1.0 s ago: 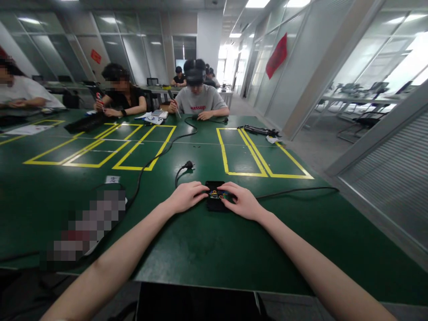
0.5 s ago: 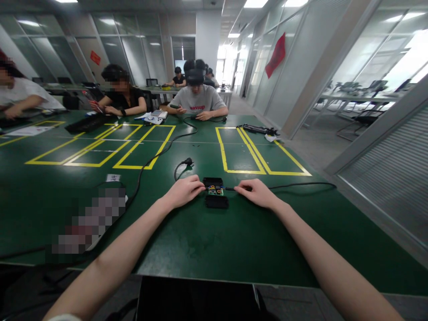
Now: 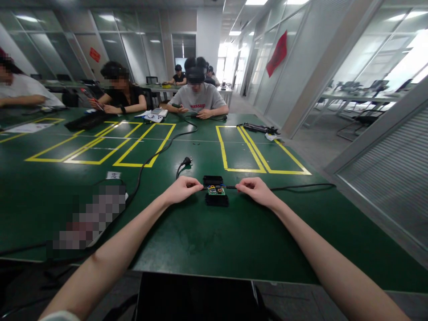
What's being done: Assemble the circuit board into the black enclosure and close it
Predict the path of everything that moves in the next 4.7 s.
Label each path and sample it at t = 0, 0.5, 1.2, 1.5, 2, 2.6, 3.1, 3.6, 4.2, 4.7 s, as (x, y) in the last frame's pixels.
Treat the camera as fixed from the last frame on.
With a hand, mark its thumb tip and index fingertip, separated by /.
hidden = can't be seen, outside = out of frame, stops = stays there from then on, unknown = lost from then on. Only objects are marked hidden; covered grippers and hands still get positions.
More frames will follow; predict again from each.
black enclosure lid: (213, 180) (213, 180) (213, 180) (213, 180) (213, 180) (213, 180) (214, 184) (215, 183) (214, 188) (214, 190)
left hand: (204, 188)/(201, 194) (206, 195)/(201, 200) (206, 194)/(208, 196) (205, 192)/(207, 193) (204, 195)/(206, 198) (200, 181)/(203, 181) (204, 184)/(204, 182) stops
right hand: (234, 187)/(240, 196) (232, 195)/(238, 200) (230, 195)/(228, 198) (228, 193)/(228, 199) (227, 193)/(228, 200) (227, 183)/(222, 181) (223, 185)/(222, 179) (224, 184)/(223, 180) (223, 186)/(222, 185) (223, 196)/(219, 189)

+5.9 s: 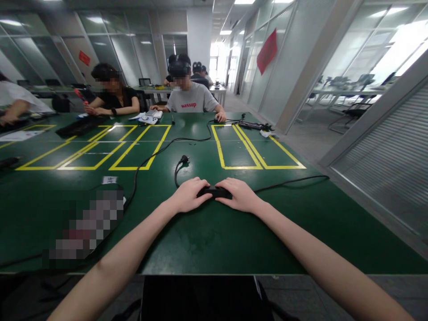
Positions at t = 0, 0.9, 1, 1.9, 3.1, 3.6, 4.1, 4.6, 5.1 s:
circuit board with attached power cable: hidden hidden hidden hidden (288, 168) (292, 165) (279, 170) (210, 209) (214, 201)
black enclosure base: (214, 195) (215, 195) (215, 196) (222, 193) (284, 171) (282, 169) (275, 172) (211, 214) (215, 205)
black enclosure lid: (214, 190) (215, 190) (215, 190) (222, 187) (285, 162) (280, 165) (273, 166) (212, 204) (210, 189)
left hand: (211, 195)/(210, 191) (212, 194)/(212, 189) (212, 197)/(212, 190) (214, 199)/(219, 180) (211, 200)/(215, 195) (211, 200)/(214, 196) (211, 200)/(214, 197) (222, 220)/(206, 207) (214, 211)/(214, 194)
right hand: (216, 199)/(214, 191) (217, 200)/(214, 188) (217, 199)/(215, 189) (222, 194)/(219, 186) (293, 162)/(292, 163) (284, 164)/(296, 152) (271, 170)/(276, 169) (207, 222)/(200, 214) (221, 205)/(214, 193)

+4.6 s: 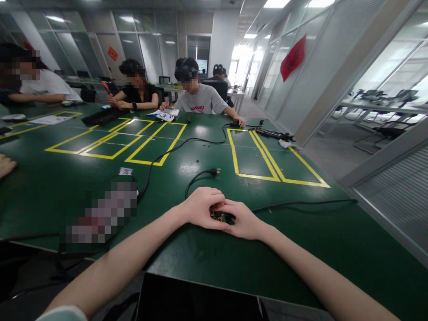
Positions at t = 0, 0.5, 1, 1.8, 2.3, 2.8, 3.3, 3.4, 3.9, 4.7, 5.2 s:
circuit board with attached power cable: (219, 216) (225, 208) (222, 205) (223, 203) (223, 204) (222, 202) (227, 212) (226, 214) (224, 205) (221, 201) (220, 202)
black enclosure base: (221, 221) (225, 213) (224, 216) (226, 217) (226, 217) (226, 217) (226, 217) (226, 217) (225, 210) (222, 206) (221, 206)
black enclosure lid: (223, 211) (222, 195) (220, 190) stops
left hand: (232, 229)/(216, 213) (223, 218)/(224, 201) (226, 221)/(229, 194) (211, 199)/(216, 197) (213, 203)/(220, 198) (206, 204)/(208, 202) (211, 212)/(210, 213) (211, 214)/(211, 214) (210, 205)/(213, 205) (210, 199)/(209, 202) (208, 200)/(211, 202)
right hand: (215, 228)/(209, 218) (231, 213)/(225, 199) (228, 207)/(225, 203) (232, 201)/(226, 202) (231, 203)/(227, 203) (234, 204)/(235, 206) (236, 212)/(241, 217) (235, 214)/(241, 219) (236, 203)/(237, 211) (233, 201)/(233, 206) (229, 207)/(234, 207)

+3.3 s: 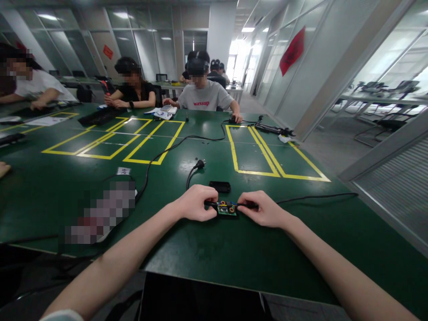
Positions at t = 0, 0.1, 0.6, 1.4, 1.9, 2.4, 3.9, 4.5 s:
circuit board with attached power cable: (227, 208) (226, 210) (225, 201) (222, 198) stops
black enclosure base: (227, 214) (227, 214) (225, 206) (223, 202) stops
left hand: (212, 209)/(211, 210) (211, 211)/(212, 211) (210, 202)/(213, 201) (210, 196)/(209, 199) (208, 197)/(211, 198) (209, 194)/(208, 197) (211, 188)/(211, 182) (213, 184)/(209, 182)
right hand: (237, 208)/(242, 212) (236, 210)/(241, 215) (236, 199)/(237, 206) (233, 197)/(234, 202) (230, 203)/(234, 203) (228, 203)/(232, 201) (231, 188)/(228, 183) (231, 190)/(228, 184)

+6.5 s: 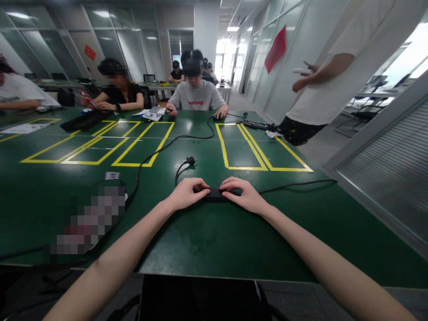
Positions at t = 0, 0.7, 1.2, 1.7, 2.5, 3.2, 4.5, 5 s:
circuit board with attached power cable: hidden hidden hidden hidden hidden hidden (293, 171) (304, 168)
black enclosure base: (215, 199) (215, 199) (218, 200) (219, 197) (223, 197) (264, 163) (289, 174) (290, 174)
black enclosure lid: (215, 193) (215, 194) (218, 195) (219, 192) (223, 191) (263, 158) (291, 166) (289, 169)
left hand: (209, 191)/(209, 192) (210, 202)/(216, 193) (216, 203)/(214, 196) (216, 195)/(214, 191) (215, 198)/(222, 185) (214, 193)/(218, 183) (215, 201)/(218, 195) (215, 201)/(218, 197)
right hand: (222, 192)/(219, 192) (219, 199)/(216, 193) (219, 203)/(217, 195) (220, 200)/(215, 191) (226, 184)/(223, 187) (259, 164)/(265, 163) (298, 168)/(301, 165) (298, 164)/(299, 166)

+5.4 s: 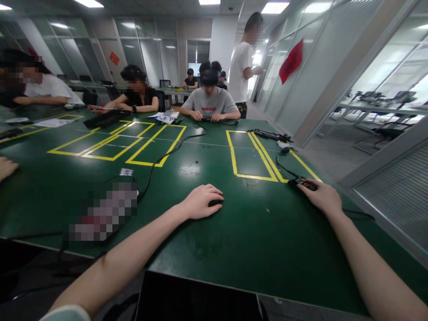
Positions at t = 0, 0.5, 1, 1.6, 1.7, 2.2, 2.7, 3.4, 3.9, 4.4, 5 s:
circuit board with attached power cable: (306, 184) (221, 214) (223, 207) (221, 207) (219, 207) (220, 207) (220, 206) (225, 218) (222, 220) (220, 205) (220, 202)
black enclosure base: (300, 186) (222, 219) (222, 222) (221, 223) (221, 223) (221, 223) (221, 223) (221, 223) (222, 224) (220, 209) (221, 207)
black enclosure lid: (297, 181) (222, 206) (220, 196) (218, 192) stops
left hand: (221, 206)/(224, 203) (228, 227)/(223, 206) (220, 224)/(222, 201) (213, 208)/(215, 201) (208, 207)/(210, 202) (206, 210)/(204, 209) (206, 209)/(203, 207) (210, 221)/(208, 217) (208, 221)/(210, 218) (209, 206)/(210, 207) (207, 201)/(209, 204)
right hand: (295, 182)/(302, 184) (219, 220)/(214, 210) (223, 213)/(218, 203) (224, 208)/(219, 201) (226, 207)/(222, 201) (228, 208)/(224, 205) (231, 210)/(227, 207) (237, 221)/(241, 220) (233, 224)/(241, 224) (231, 201)/(235, 210) (230, 200)/(233, 207)

